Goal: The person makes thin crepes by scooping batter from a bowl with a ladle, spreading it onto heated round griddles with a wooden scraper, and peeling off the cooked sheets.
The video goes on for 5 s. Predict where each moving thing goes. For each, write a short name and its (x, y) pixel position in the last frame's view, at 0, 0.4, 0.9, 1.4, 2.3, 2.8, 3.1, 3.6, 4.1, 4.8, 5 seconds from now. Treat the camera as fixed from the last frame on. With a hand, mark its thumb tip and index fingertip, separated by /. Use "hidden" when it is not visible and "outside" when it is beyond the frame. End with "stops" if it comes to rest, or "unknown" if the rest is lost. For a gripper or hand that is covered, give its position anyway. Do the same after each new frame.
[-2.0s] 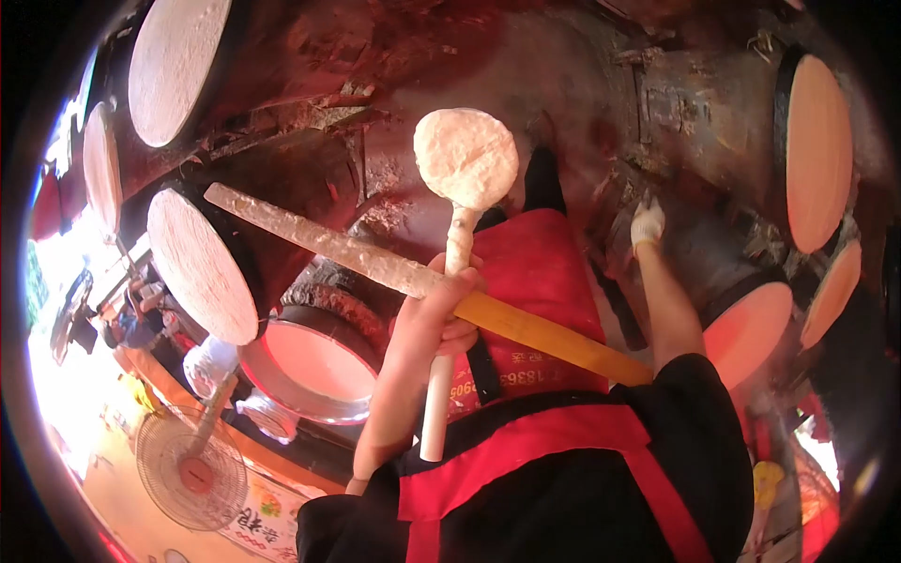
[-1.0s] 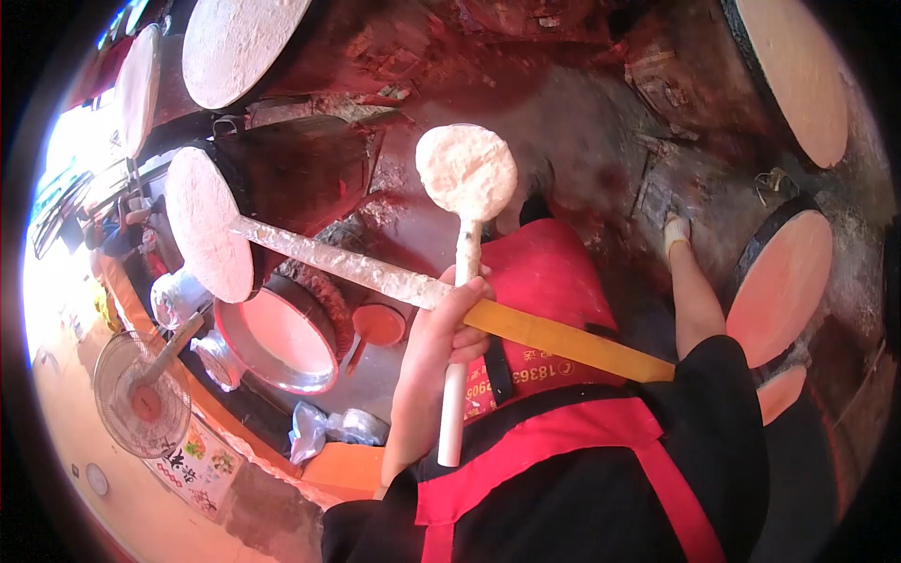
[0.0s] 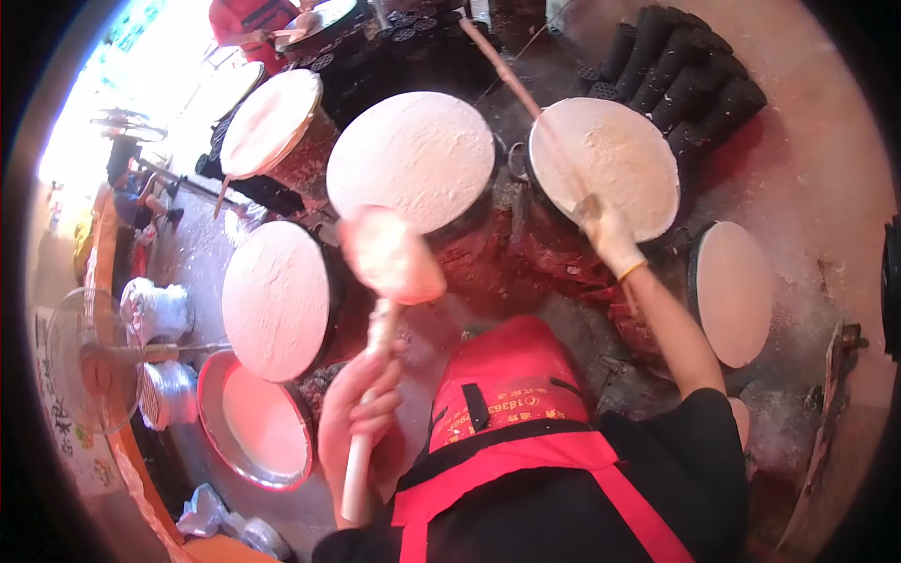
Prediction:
white-handled ladle: (381, 324) (398, 274) (408, 242) (302, 307) (201, 372) (247, 373) (379, 334) (666, 251) (689, 187) (482, 139) (475, 144)
long wooden scraper: (563, 162) (669, 108) (640, 85) outside (241, 165) (227, 248) (339, 372) (660, 268) (701, 212) (478, 160) (472, 163)
thin round crepe: (605, 166) (605, 166) (605, 170) (504, 90) (258, 114) (271, 111) stops
dark wiping rag: hidden hidden hidden hidden hidden hidden hidden hidden (840, 331) (544, 131) (546, 86)
left hand: (371, 356)/(396, 348) (391, 283)/(409, 281) (401, 250)/(418, 242) (307, 312)/(317, 310) (203, 381)/(206, 365) (248, 378)/(258, 369) (381, 346)/(398, 347) (653, 246)/(676, 253) (684, 185)/(693, 189) (493, 142)/(496, 146) (485, 146)/(490, 152)
right hand: (584, 212)/(582, 209) (681, 138)/(684, 142) (657, 125)/(663, 128) outside (253, 135)/(256, 134) (253, 225)/(250, 215) (398, 350)/(400, 340) (850, 338)/(847, 340) (848, 332)/(845, 325) (577, 138)/(554, 142) (579, 92)/(560, 88)

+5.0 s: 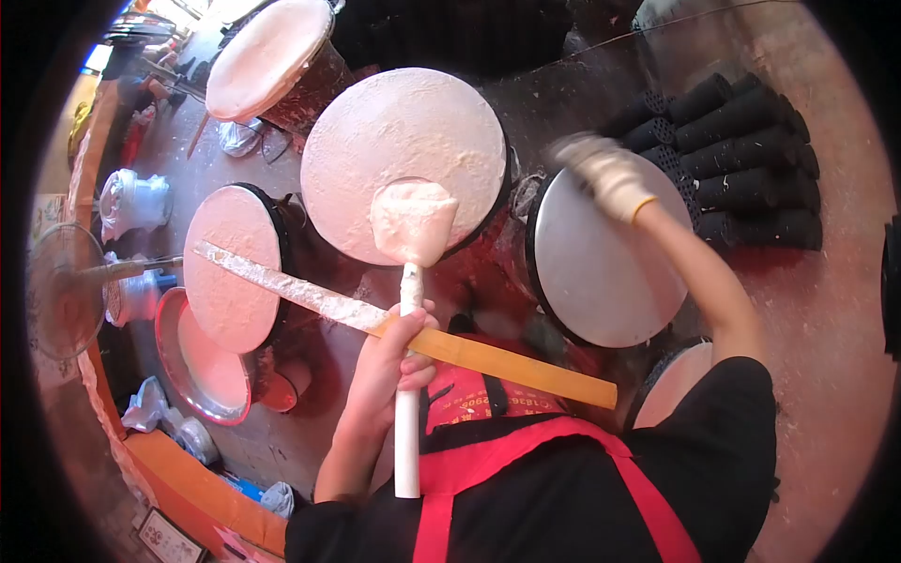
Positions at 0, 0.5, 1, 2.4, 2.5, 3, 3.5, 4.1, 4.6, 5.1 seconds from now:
white-handled ladle: (411, 296) (399, 273) (493, 351) (673, 295) (660, 281) (643, 196) (432, 242) (387, 308) (427, 380) (431, 399)
long wooden scraper: (397, 327) (384, 297) (488, 379) (657, 348) (649, 343) (627, 323) (624, 317) (648, 299) (666, 298) (672, 285)
dark wiping rag: (566, 152) (540, 318) (739, 338) hidden hidden hidden hidden hidden hidden hidden
left hand: (417, 312)/(425, 306) (404, 285)/(413, 281) (486, 357)/(503, 355) (669, 308)/(662, 300) (664, 289)/(655, 282) (643, 209)/(636, 212) (449, 287)/(431, 295) (399, 319)/(420, 328) (433, 380)/(449, 389) (438, 400)/(456, 403)
right hand: (600, 177)/(581, 162) (579, 285)/(552, 295) (746, 351)/(747, 339) (637, 390)/(650, 370) (627, 372)/(642, 357) (606, 324)/(624, 318) (612, 313)/(627, 305) (624, 315)/(638, 296) (663, 318)/(663, 298) (674, 313)/(668, 289)

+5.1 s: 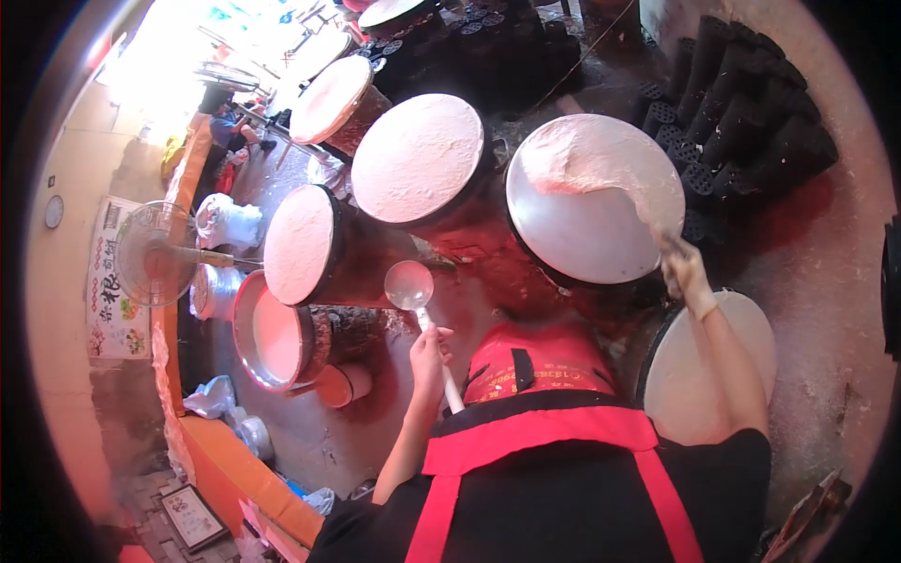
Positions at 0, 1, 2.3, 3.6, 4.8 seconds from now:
white-handled ladle: (425, 324) (409, 287) (349, 310) (440, 307) (522, 246)
long wooden scraper: (655, 228) (591, 291) (533, 298) (606, 281) (532, 292)
left hand: (431, 324)/(448, 334) (412, 294)/(422, 309) (355, 324)/(363, 333) (438, 320)/(445, 326) (528, 246)/(528, 249)
right hand: (664, 256)/(654, 233) (622, 358)/(620, 340) (521, 315)/(539, 303) (592, 290)/(610, 276) (529, 317)/(542, 301)

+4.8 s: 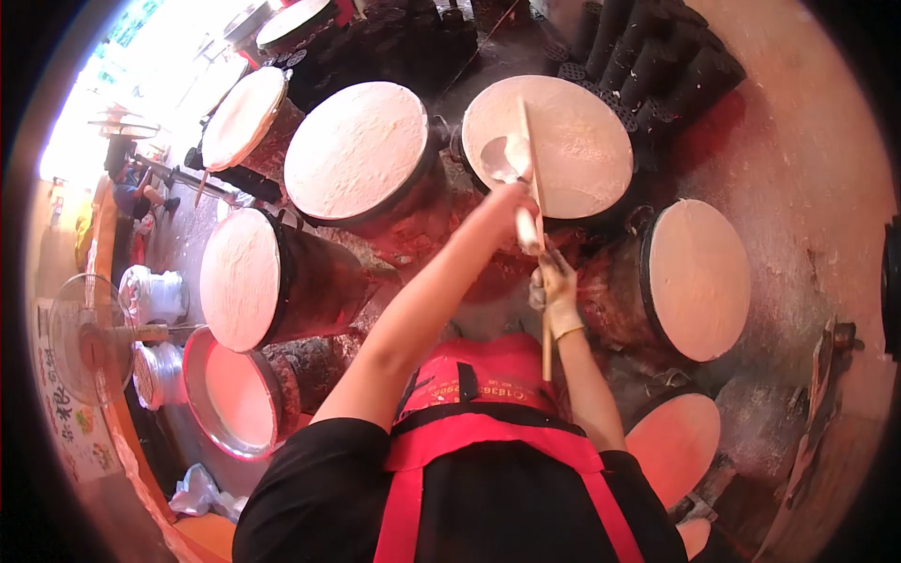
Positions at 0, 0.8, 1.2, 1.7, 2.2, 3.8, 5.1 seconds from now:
white-handled ladle: (517, 190) (364, 386) (250, 420) (229, 436) (222, 419) (289, 361) (207, 404)
long wooden scraper: (539, 232) (430, 227) (254, 441) (236, 440) (230, 424) (315, 332) (219, 403)
thin round crepe: (238, 279) (238, 279) (238, 279) (226, 283) (186, 223) (241, 98) (241, 98)
left hand: (523, 189)/(523, 191) (367, 379)/(372, 385) (254, 420)/(263, 420) (229, 432)/(233, 434) (223, 418)/(228, 415) (304, 345)/(313, 341) (208, 407)/(211, 398)
right hand: (545, 256)/(549, 239) (482, 285)/(475, 259) (258, 411)/(252, 406) (248, 308)/(237, 309) (152, 189)/(154, 189) (809, 258)/(801, 251) (243, 196)/(251, 180)

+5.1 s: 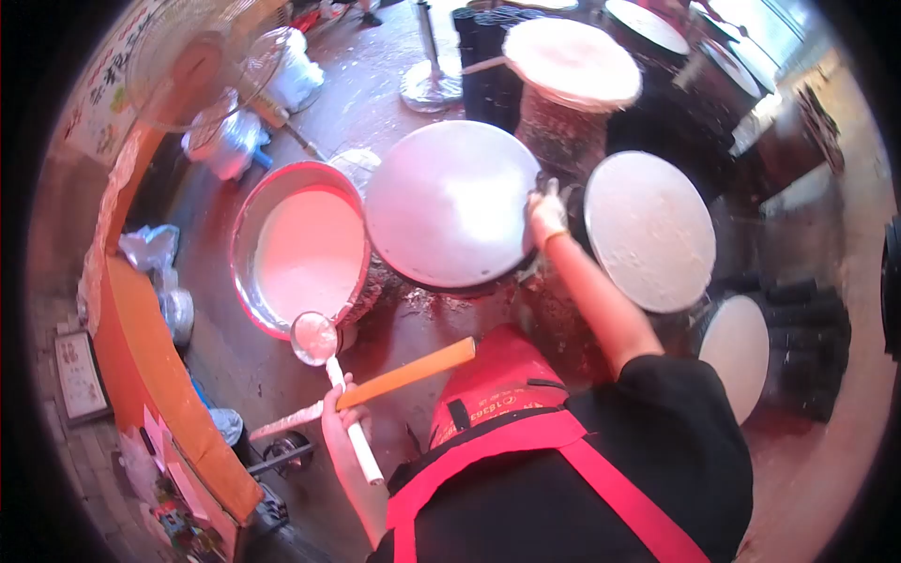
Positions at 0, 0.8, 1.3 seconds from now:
white-handled ladle: (336, 380) (319, 378) (301, 370)
long wooden scraper: (359, 394) (343, 382) (308, 387)
dark wiping rag: (546, 194) (386, 150) (401, 276)
left hand: (338, 385)/(348, 377) (322, 378)/(328, 371) (306, 375)/(313, 369)
right hand: (534, 192)/(547, 181) (399, 157)/(392, 152) (405, 243)/(390, 249)

